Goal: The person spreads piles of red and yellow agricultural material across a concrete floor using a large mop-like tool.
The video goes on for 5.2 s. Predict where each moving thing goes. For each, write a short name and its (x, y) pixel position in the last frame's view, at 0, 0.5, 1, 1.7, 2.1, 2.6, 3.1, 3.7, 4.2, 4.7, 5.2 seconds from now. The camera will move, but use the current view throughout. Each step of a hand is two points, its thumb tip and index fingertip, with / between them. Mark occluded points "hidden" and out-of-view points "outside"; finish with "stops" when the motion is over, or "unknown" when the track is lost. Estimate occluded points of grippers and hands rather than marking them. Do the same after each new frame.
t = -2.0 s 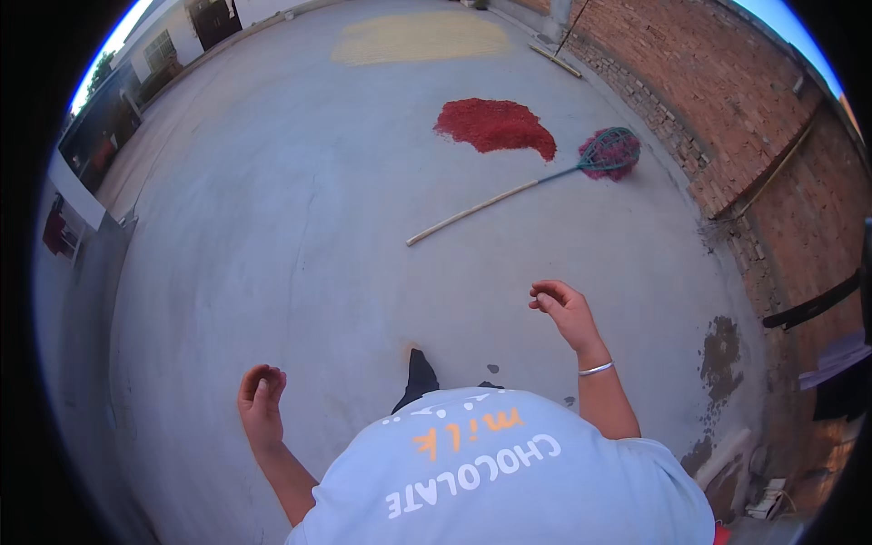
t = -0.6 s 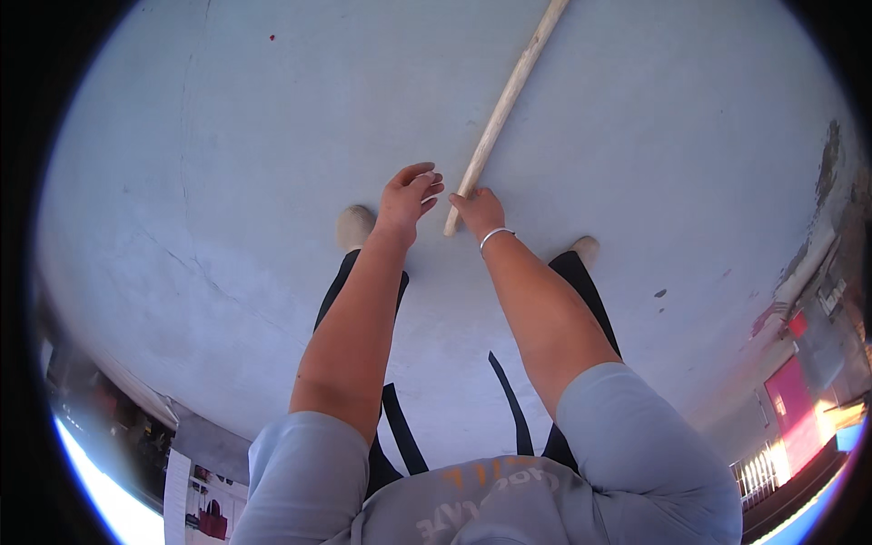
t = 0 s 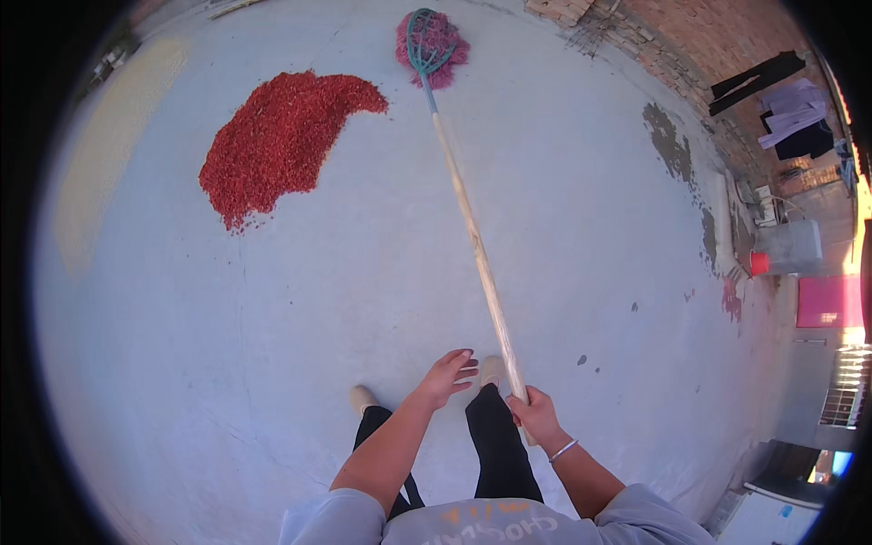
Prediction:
long wooden-handled broom with pink bristles: (459, 188) (596, 236) (540, 247) (609, 301) (586, 425) (616, 411) (611, 277) (639, 93) (662, 49) (632, 10) outside
left hand: (470, 352)/(473, 353) (607, 352)/(601, 353) (546, 313)/(545, 317) (607, 288)/(608, 286) (618, 327)/(618, 324) (631, 298)/(633, 291) (623, 240)/(628, 239) (615, 142)/(614, 143) (687, 114)/(685, 117) (653, 69)/(652, 73) (646, 42)/(644, 45)
right hand: (512, 400)/(514, 404) (654, 500)/(653, 493) (668, 449)/(664, 445) (741, 373)/(741, 363) (761, 319)/(761, 313) (762, 181)/(761, 182) (783, 233)/(785, 227) (749, 204)/(751, 200) (796, 189)/(796, 198) (772, 117)/(775, 129) (760, 80)/(763, 89)

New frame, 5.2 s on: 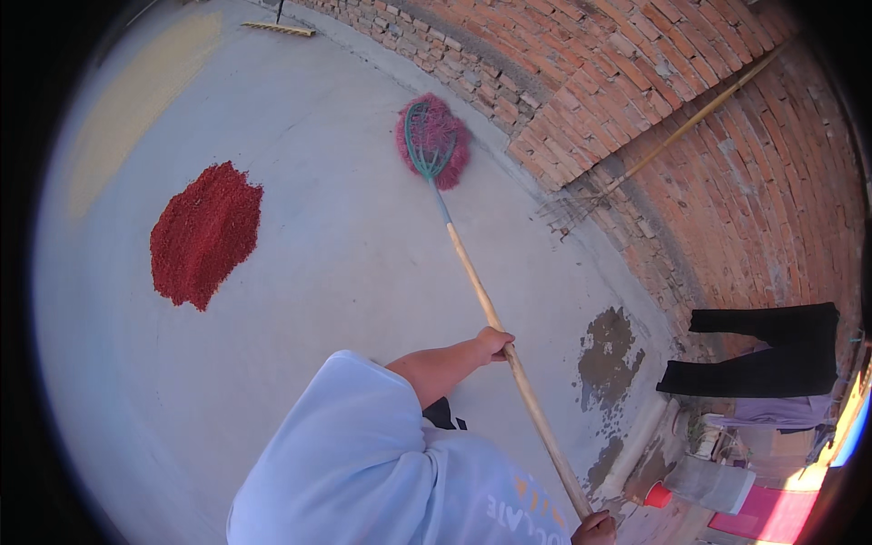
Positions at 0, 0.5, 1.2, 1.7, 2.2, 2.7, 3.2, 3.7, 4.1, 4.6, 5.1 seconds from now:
long wooden-handled broom with pink bristles: (474, 278) (484, 273) (370, 177) (369, 84) (316, 42) (252, 30) (202, 34) (156, 71) (149, 82) (152, 72) (134, 79)
left hand: (514, 339)/(512, 341) (529, 325)/(525, 329) (437, 208)/(438, 213) (421, 106)/(420, 112) (351, 56)/(354, 59) (286, 32)/(289, 34) (221, 38)/(224, 39) (168, 82)/(170, 82) (169, 84)/(170, 84) (173, 65)/(173, 66) (151, 71)/(151, 73)
right hand: (613, 514)/(602, 526) (649, 453)/(647, 461) (634, 258)/(633, 270) (576, 97)/(584, 109) (487, 2)/(494, 7) outside outside outside (195, 9)/(200, 7) (176, 22)/(179, 22) (167, 32)/(168, 32)

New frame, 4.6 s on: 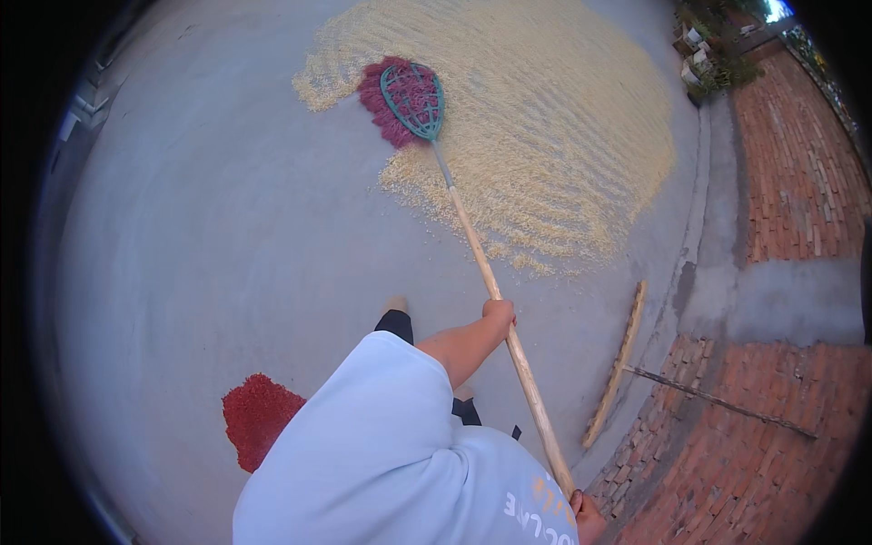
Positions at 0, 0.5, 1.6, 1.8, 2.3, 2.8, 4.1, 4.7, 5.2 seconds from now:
long wooden-handled broom with pink bristles: (477, 248) (440, 172) (390, 136) (406, 116) (264, 119) (248, 112) (189, 84) (218, 49) (288, 22)
left hand: (509, 304)/(507, 307) (484, 233)/(478, 235) (424, 194)/(424, 197) (443, 181)/(438, 182) (322, 161)/(319, 164) (293, 156)/(296, 156) (225, 103)/(226, 104) (239, 87)/(240, 88) (287, 71)/(287, 74)
right hand: (581, 497)/(579, 497) (555, 479)/(548, 486) (426, 421)/(427, 424) (426, 438)/(423, 440) (368, 384)/(372, 391) (275, 219)/(275, 239) (178, 144)/(181, 154) (147, 107)/(144, 119) (122, 155)/(125, 164)

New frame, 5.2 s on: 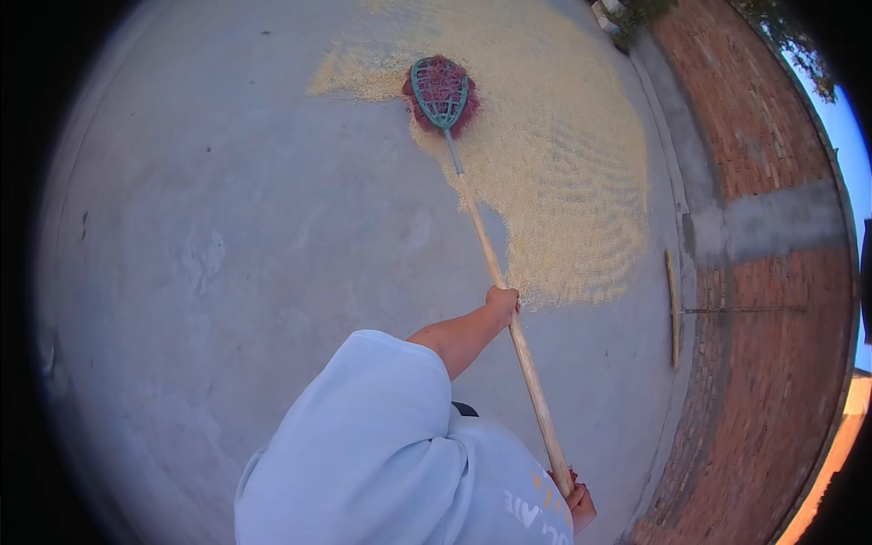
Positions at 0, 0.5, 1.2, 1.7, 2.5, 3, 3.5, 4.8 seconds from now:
long wooden-handled broom with pink bristles: (482, 237) (422, 213) (464, 164) (421, 317) (394, 310) (407, 168) (282, 185) (415, 253)
left hand: (513, 294)/(508, 294) (464, 254)/(460, 255) (475, 227)/(472, 229) (406, 360)/(402, 359) (341, 356)/(335, 353) (395, 199)/(392, 200) (263, 229)/(261, 228) (403, 285)/(400, 284)
right hand: (577, 486)/(571, 486) (609, 424)/(602, 427) (533, 452)/(519, 454) outside unknown

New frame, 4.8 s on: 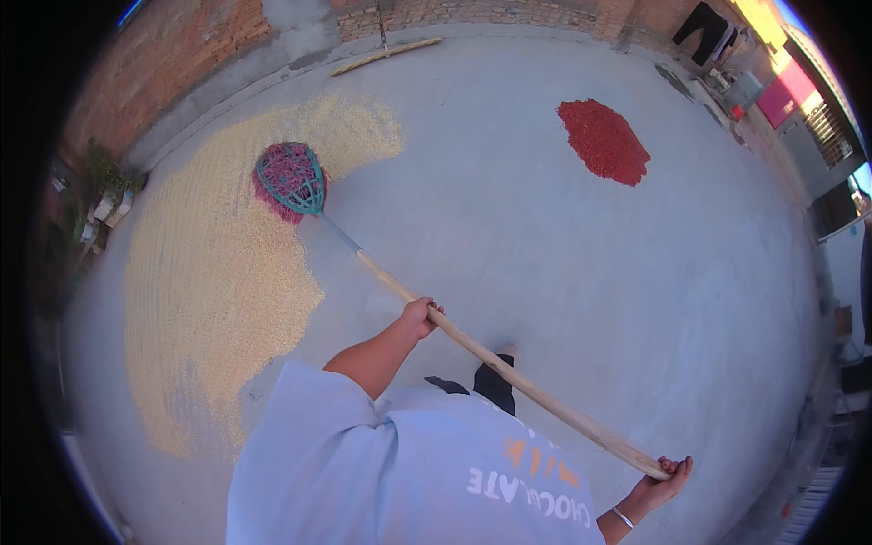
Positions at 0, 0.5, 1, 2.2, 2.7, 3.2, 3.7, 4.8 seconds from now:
long wooden-handled broom with pink bristles: (405, 293) (533, 216) (409, 165) (488, 95) (402, 88) (333, 106) (398, 55) (322, 77)
left hand: (435, 299)/(435, 302) (561, 251)/(561, 254) (441, 191)/(444, 196) (508, 128)/(509, 131) (430, 113)/(433, 119) (349, 146)/(352, 149) (415, 84)/(417, 87) (343, 101)/(346, 105)
right hand: (689, 466)/(690, 458) (722, 467)/(728, 471) (680, 162)/(673, 174) (721, 199)/(709, 202) (607, 26)/(607, 30) (523, 22)/(521, 22) (610, 42)/(609, 41) outside

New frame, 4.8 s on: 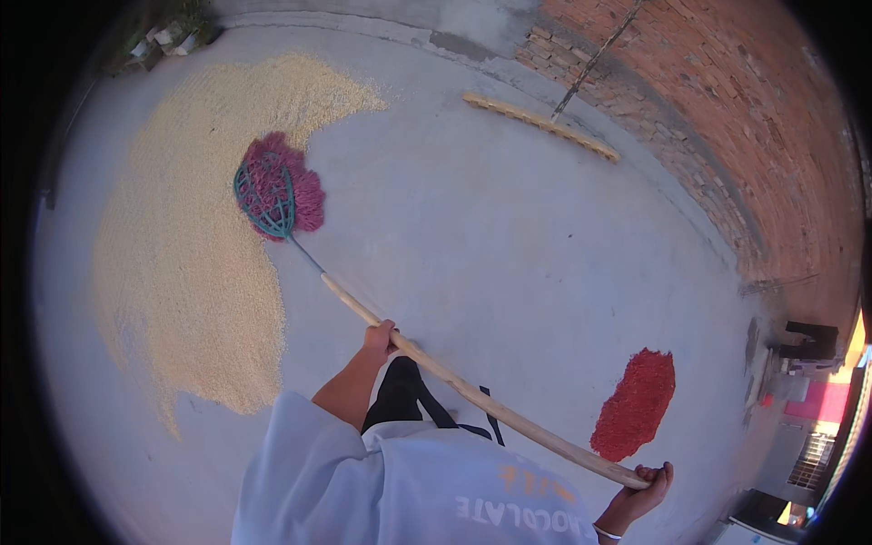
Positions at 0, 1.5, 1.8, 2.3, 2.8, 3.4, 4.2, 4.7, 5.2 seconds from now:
long wooden-handled broom with pink bristles: (368, 317) (454, 233) (437, 206) (548, 139) (552, 155) (591, 135) (542, 101) (425, 135) (460, 90)
left hand: (394, 322)/(395, 326) (483, 281)/(482, 286) (476, 253)/(474, 259) (563, 182)/(561, 189) (568, 188)/(567, 196) (589, 169)/(588, 175) (555, 137)/(555, 145) (414, 169)/(419, 173) (450, 111)/(451, 115)
right hand: (667, 472)/(669, 463) outside (660, 543)/(651, 538) (789, 510)/(785, 504) (815, 428)/(819, 419) (821, 402)/(819, 398) (838, 285)/(837, 280) (725, 145)/(721, 140) (745, 179)/(743, 176)

